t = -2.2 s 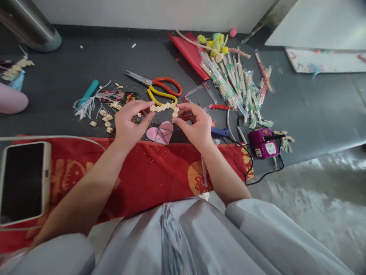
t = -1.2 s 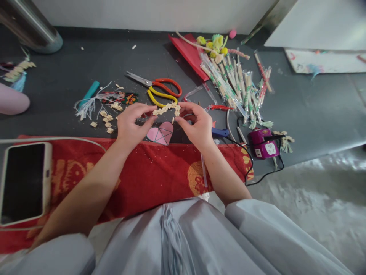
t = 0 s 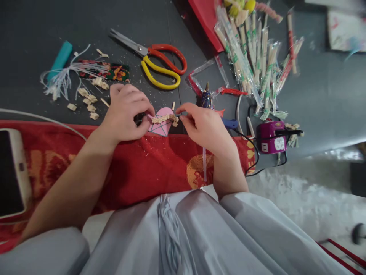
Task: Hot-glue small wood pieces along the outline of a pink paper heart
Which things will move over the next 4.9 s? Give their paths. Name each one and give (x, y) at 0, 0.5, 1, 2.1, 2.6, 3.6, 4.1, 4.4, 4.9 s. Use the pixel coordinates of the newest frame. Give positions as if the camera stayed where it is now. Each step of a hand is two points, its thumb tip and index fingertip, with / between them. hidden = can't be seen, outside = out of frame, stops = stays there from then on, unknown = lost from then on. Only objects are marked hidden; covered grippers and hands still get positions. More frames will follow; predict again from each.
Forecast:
left hand: (153, 120)/(151, 118) (151, 117)/(148, 122) (153, 116)/(147, 121) (142, 111)/(147, 122) (142, 111)/(149, 122) (146, 115)/(150, 117) (154, 125)/(155, 117) stops
right hand: (184, 118)/(175, 115) (189, 118)/(172, 116) (181, 121)/(162, 120) (189, 113)/(173, 112) (189, 113)/(173, 112) (188, 114)/(173, 115) (182, 119)/(173, 113) (181, 121)/(173, 114) (184, 120)/(173, 114)

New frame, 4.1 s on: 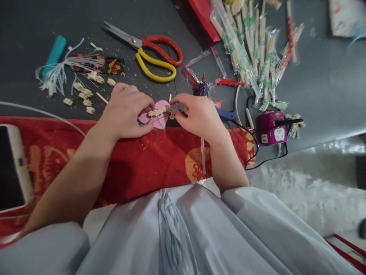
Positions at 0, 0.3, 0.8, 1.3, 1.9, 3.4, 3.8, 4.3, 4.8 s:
left hand: (151, 118)/(151, 111) (152, 117)/(149, 113) (151, 118)/(149, 115) (154, 120)/(149, 118) stops
right hand: (179, 111)/(169, 106) (178, 114)/(169, 108) (181, 112)/(169, 108) (182, 112)/(168, 107) (183, 111)/(169, 112) (176, 128)/(160, 116) (183, 122)/(166, 110) (187, 123)/(176, 118) (187, 128)/(180, 131)

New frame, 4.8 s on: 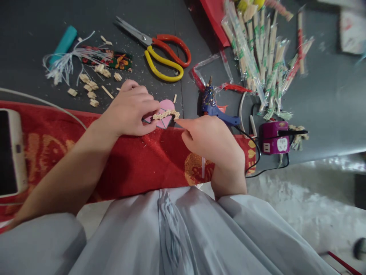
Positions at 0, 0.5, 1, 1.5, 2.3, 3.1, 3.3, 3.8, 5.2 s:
right hand: (190, 129)/(182, 132) (184, 129)/(172, 124) (178, 132)/(162, 117) (182, 128)/(167, 113) (189, 126)/(175, 111) (190, 134)/(181, 130) (188, 135)/(183, 136) (175, 118)/(184, 112) (179, 119)/(180, 110)

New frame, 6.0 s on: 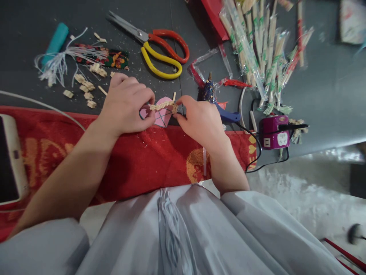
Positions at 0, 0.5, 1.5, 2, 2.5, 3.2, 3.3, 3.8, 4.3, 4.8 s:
small wood piece: (91, 105) (91, 105) (91, 105) (91, 105) (89, 105) (133, 115) (146, 116) (153, 114) (160, 112) (167, 110)
left hand: (152, 112)/(147, 107) (152, 107)/(146, 103) (170, 126)/(164, 129) (129, 114)/(128, 118) (85, 106)/(91, 102) (130, 118)/(133, 115) (144, 118)/(145, 115) (161, 116)/(162, 112) (162, 118)/(165, 114) (171, 113)/(166, 107)
right hand: (179, 113)/(179, 104) (176, 111)/(177, 101) (181, 103)/(181, 109) (180, 104)/(180, 111) (178, 106)/(178, 112) (180, 104)/(180, 110) (180, 104)/(180, 110) (180, 112)/(177, 106) (181, 114)/(177, 108) (175, 112)/(171, 111)

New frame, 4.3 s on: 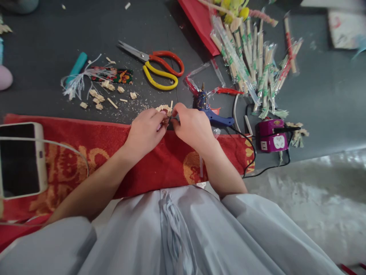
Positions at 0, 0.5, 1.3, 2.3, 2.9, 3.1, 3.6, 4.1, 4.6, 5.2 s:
small wood piece: (159, 118) (165, 116) (169, 114) (169, 115) (168, 118) stops
left hand: (162, 124)/(164, 120) (168, 119)/(164, 114) (162, 124)/(165, 118) (164, 125)/(163, 121) (165, 124)/(161, 120) (165, 123)/(161, 121) (164, 123)/(161, 119) (167, 132)/(162, 140) (167, 136)/(163, 145) (168, 137)/(164, 143)
right hand: (178, 120)/(175, 114) (171, 118)/(169, 117) (178, 118)/(173, 109) (177, 119)/(173, 108) (180, 120)/(173, 108) (180, 120)/(172, 108) (180, 121)/(172, 108) (182, 119)/(174, 102) (183, 116)/(175, 105) (193, 99)/(190, 110)

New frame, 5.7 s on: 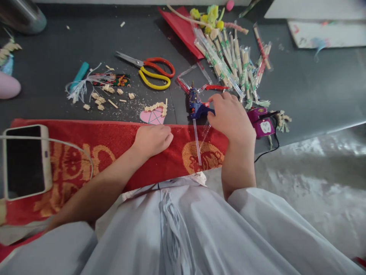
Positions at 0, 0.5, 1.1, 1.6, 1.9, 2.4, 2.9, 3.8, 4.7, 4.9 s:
blue hot glue gun: (198, 108) (199, 108) (201, 105) (204, 107) (203, 111) (203, 113) (228, 115) (227, 128) (193, 121) (195, 121)
left hand: (166, 132)/(163, 137) (166, 132)/(163, 136) (166, 132)/(163, 136) (166, 131)/(163, 135) (167, 119)/(168, 120) (180, 95)/(186, 91) (180, 95)/(184, 94) (152, 80)/(157, 74) (164, 119)/(160, 115) (163, 118)/(160, 116)
right hand: (212, 111)/(208, 102) (204, 116)/(204, 104) (206, 113)/(204, 102) (209, 116)/(206, 108) (209, 118)/(206, 110) (209, 120)/(205, 112) (232, 125)/(230, 114) (225, 139)/(225, 127) (197, 127)/(194, 121) (198, 127)/(195, 121)

